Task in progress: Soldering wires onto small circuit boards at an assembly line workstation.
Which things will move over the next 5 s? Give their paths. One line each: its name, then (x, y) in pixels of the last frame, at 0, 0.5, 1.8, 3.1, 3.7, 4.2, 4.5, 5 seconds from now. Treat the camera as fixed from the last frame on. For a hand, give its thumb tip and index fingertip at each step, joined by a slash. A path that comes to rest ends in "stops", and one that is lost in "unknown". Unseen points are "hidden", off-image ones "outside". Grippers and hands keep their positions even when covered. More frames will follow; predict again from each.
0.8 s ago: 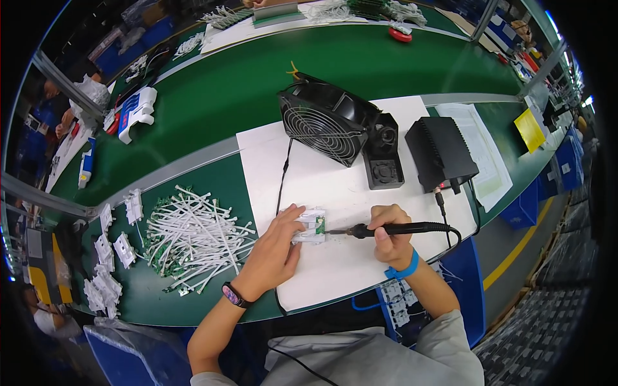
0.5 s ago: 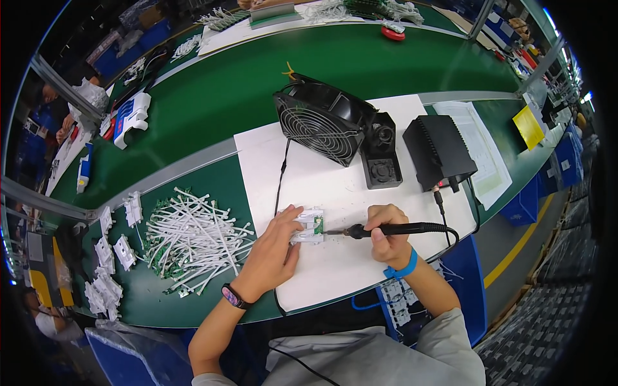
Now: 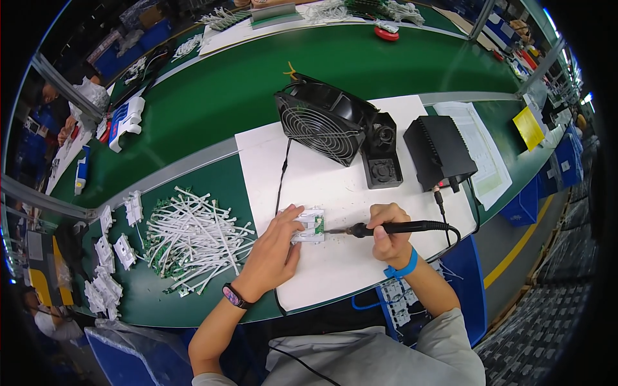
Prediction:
black soldering iron: (388, 228) (391, 223) (368, 232) (378, 228) (379, 230) (376, 233) (407, 219) (404, 149)
white plastic housing with green circuit board: (309, 225) (309, 225) hidden (320, 223) stops
right hand: (370, 226)/(370, 224) (375, 219)/(377, 217) (359, 219)/(367, 215) (376, 215)/(382, 215) (378, 216)/(384, 218) (377, 216)/(383, 219) (423, 206)/(420, 207) (392, 133)/(394, 133)

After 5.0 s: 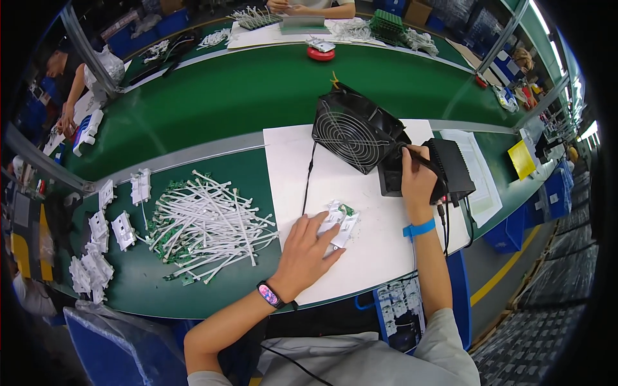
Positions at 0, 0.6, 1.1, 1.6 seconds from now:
black soldering iron: (423, 161) (411, 160) (404, 158) (404, 158)
white plastic housing with green circuit board: (339, 224) (188, 151) (154, 171) (154, 174)
left hand: (339, 250)/(335, 227) (201, 165)/(183, 150) (161, 179)/(148, 172) (131, 222)/(107, 219)
right hand: (405, 150)/(407, 150) (399, 166)/(409, 165) (401, 161)/(405, 165) (255, 259)/(261, 256)

